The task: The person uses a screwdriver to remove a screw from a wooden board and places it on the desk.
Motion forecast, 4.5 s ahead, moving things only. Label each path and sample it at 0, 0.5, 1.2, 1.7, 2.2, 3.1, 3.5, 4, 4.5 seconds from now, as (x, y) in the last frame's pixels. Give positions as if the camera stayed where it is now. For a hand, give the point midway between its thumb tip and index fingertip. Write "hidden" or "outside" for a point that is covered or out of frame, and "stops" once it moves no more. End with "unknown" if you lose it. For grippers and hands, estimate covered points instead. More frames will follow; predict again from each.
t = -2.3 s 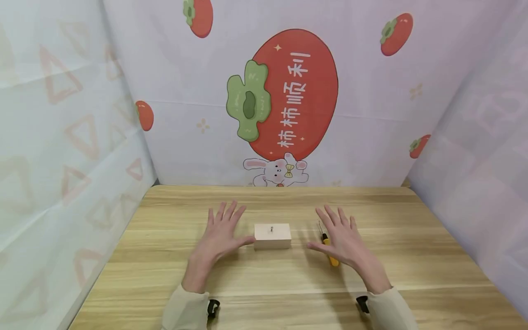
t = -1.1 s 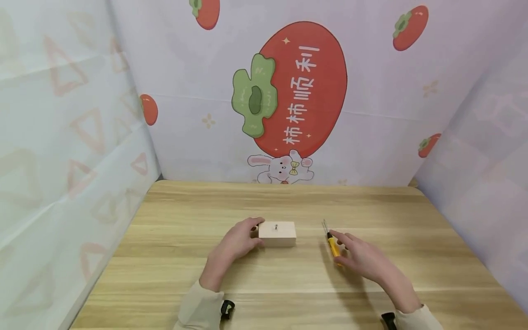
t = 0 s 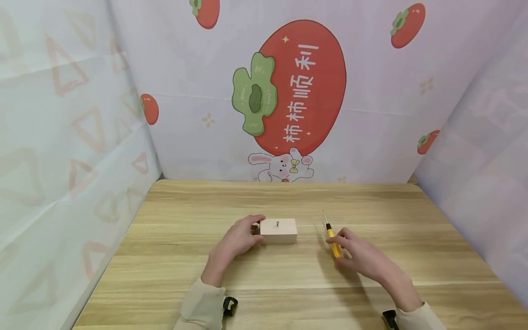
yellow-handled screwdriver: (332, 235) (326, 231) (310, 219) (293, 208) (284, 203) stops
right hand: (332, 253) (326, 238) (313, 220) (296, 205) (285, 200) (279, 198) stops

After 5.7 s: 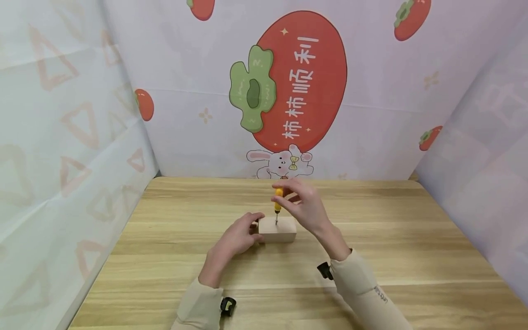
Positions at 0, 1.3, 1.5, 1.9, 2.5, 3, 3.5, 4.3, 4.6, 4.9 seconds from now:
right hand: (273, 194) (279, 196) (279, 194) (278, 192) (284, 197) (283, 198) (278, 196) (280, 193) (275, 197) (277, 198)

